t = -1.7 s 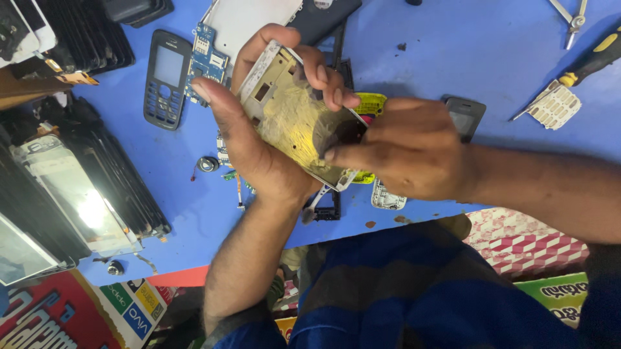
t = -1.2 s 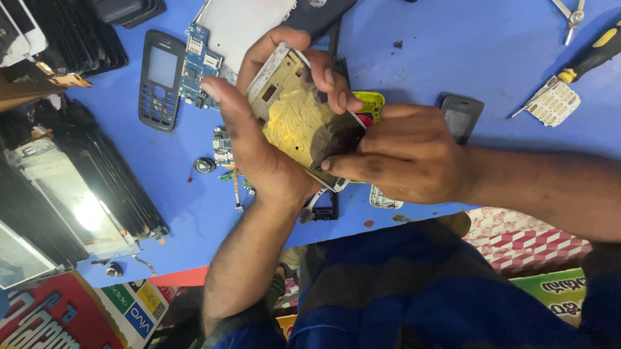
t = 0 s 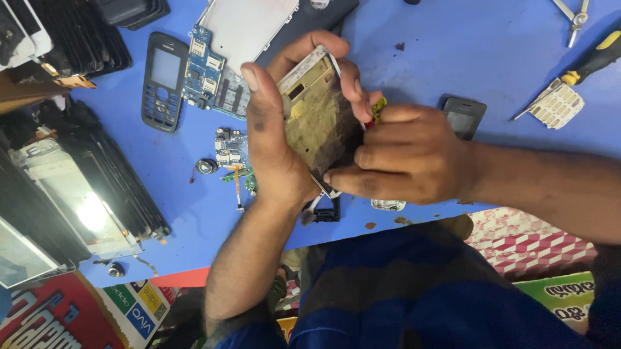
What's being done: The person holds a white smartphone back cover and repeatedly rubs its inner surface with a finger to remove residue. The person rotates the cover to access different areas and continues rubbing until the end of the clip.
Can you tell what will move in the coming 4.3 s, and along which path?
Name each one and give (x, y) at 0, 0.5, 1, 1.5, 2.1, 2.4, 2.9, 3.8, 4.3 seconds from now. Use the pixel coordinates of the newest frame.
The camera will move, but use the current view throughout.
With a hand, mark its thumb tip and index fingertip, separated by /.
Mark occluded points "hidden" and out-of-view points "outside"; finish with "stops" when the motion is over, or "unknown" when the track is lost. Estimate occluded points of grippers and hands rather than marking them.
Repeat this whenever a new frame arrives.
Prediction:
left hand: (232, 78)/(334, 69) (235, 73)/(338, 71) (231, 71)/(337, 70) (227, 72)/(333, 70) (226, 79)/(332, 64) (225, 76)/(332, 64) (209, 75)/(329, 66) (204, 61)/(326, 62) (202, 69)/(324, 67)
right hand: (345, 181)/(332, 180) (343, 175)/(329, 173) (343, 174)/(331, 172) (344, 181)/(326, 177) (351, 170)/(331, 166) (357, 168)/(330, 169) (351, 169)/(334, 168) (344, 172)/(329, 171) (351, 170)/(333, 168)

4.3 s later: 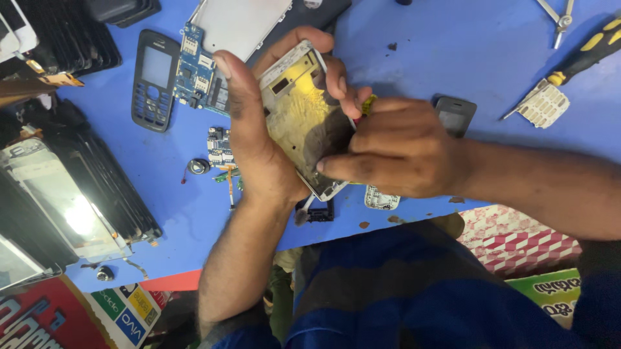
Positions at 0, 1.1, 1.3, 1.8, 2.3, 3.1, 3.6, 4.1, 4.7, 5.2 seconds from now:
left hand: (199, 68)/(320, 69) (203, 70)/(319, 65) (193, 59)/(316, 57) (198, 57)/(323, 62) (202, 56)/(321, 60) (194, 57)/(319, 65) (193, 57)/(319, 64) (199, 65)/(316, 65) (184, 64)/(310, 64) (188, 71)/(310, 62)
right hand: (346, 171)/(329, 168) (345, 162)/(330, 161) (342, 177)/(327, 178) (341, 180)/(326, 180) (340, 180)/(324, 176) (337, 182)/(326, 178) (347, 170)/(327, 165) (345, 164)/(328, 164) (351, 174)/(329, 173) (351, 176)/(329, 175)

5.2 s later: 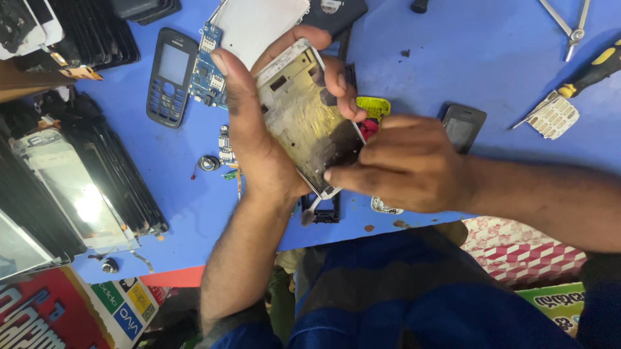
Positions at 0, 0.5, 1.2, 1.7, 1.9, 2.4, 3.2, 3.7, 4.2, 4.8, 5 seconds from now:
white smartphone back cover: (310, 117) (320, 123) (326, 120) (327, 119) (327, 116) (326, 120) (328, 113) (321, 108) (318, 111) (323, 114) (322, 114)
left hand: (203, 72)/(320, 66) (236, 66)/(350, 70) (237, 75)/(351, 67) (244, 74)/(355, 68) (243, 68)/(353, 66) (238, 76)/(351, 72) (232, 66)/(344, 70) (220, 62)/(336, 61) (224, 62)/(334, 64) (229, 54)/(340, 66) (228, 51)/(342, 66)
right hand: (357, 179)/(335, 177) (337, 177)/(321, 174) (348, 170)/(330, 167) (347, 173)/(331, 168) (346, 177)/(332, 165) (358, 174)/(335, 168) (354, 179)/(335, 174) (349, 181)/(330, 175) (349, 180)/(331, 177) (339, 179)/(337, 178) (345, 178)/(335, 178)

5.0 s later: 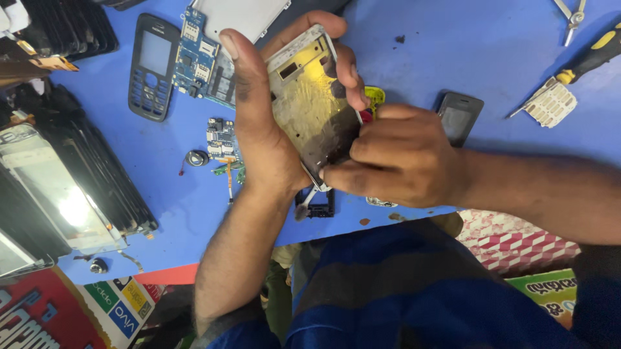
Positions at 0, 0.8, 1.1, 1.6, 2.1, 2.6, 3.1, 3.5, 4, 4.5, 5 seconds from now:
white smartphone back cover: (313, 107) (313, 108) (314, 106) (312, 105) (312, 107) (288, 103) (250, 132) (258, 127) (253, 120) (242, 129) (230, 171)
left hand: (211, 39)/(334, 55) (206, 33)/(330, 55) (201, 45)/(327, 50) (197, 33)/(324, 48) (193, 31)/(325, 38) (135, 91)/(262, 45) (77, 157)/(164, 46) (84, 145)/(167, 24) (62, 109)/(172, 5) (28, 135)/(144, 18) (7, 180)/(140, 75)
right hand: (339, 173)/(328, 174) (341, 179)/(331, 180) (342, 178)/(333, 177) (343, 178)/(329, 174) (344, 181)/(334, 178) (430, 68)/(403, 86) (442, 91)/(437, 90) (440, 106)/(438, 104) (448, 81)/(451, 75) (491, 47)/(482, 28) (477, 83)/(484, 76)

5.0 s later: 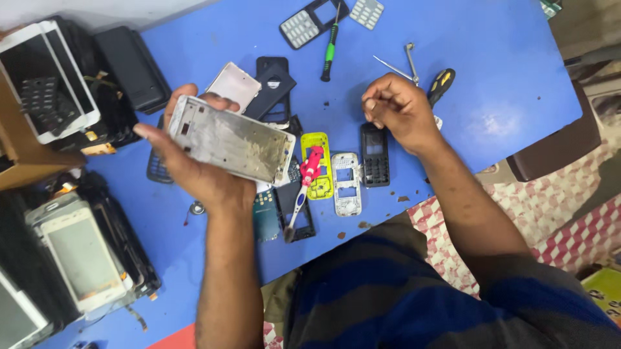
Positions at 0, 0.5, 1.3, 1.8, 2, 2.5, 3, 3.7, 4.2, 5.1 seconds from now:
white smartphone back cover: (232, 141) (230, 140) (235, 142) (245, 138) (264, 134) (318, 123) (324, 122) (290, 107) (292, 107) (299, 113)
left hand: (129, 129)/(190, 92) (129, 130)/(194, 96) (144, 128)/(208, 91) (175, 139)/(226, 89) (248, 137)/(241, 99) (300, 145)/(305, 135) (305, 137)/(309, 128) (255, 124)/(241, 108) (259, 124)/(246, 108) (271, 125)/(256, 109)
right hand: (369, 104)/(370, 99) (351, 114)/(352, 107) (351, 108)/(338, 85) (343, 108)/(338, 86) (339, 117)/(332, 90) (350, 111)/(355, 102) (354, 118)/(361, 107) (390, 54)/(367, 52) (371, 68)/(355, 68) (349, 90)/(339, 98)

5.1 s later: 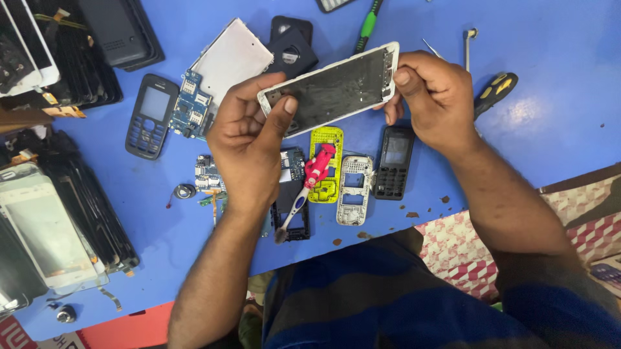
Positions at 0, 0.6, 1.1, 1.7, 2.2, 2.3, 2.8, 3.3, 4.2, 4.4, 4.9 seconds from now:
left hand: (293, 102)/(277, 78) (315, 117)/(293, 85) (313, 116)/(293, 84) (312, 126)/(294, 84) (318, 113)/(285, 82) (317, 113)/(285, 83) (310, 117)/(284, 83) (319, 114)/(282, 83) (320, 115)/(281, 77) (318, 116)/(282, 79) (302, 116)/(266, 63)
right hand: (399, 71)/(379, 77) (400, 72)/(382, 70) (405, 71)/(387, 75) (409, 71)/(391, 82) (393, 81)/(379, 83) (395, 80)/(380, 82) (395, 79)/(381, 81) (393, 85)/(379, 79) (392, 84)/(377, 81) (392, 84)/(377, 81) (385, 83)/(375, 91)

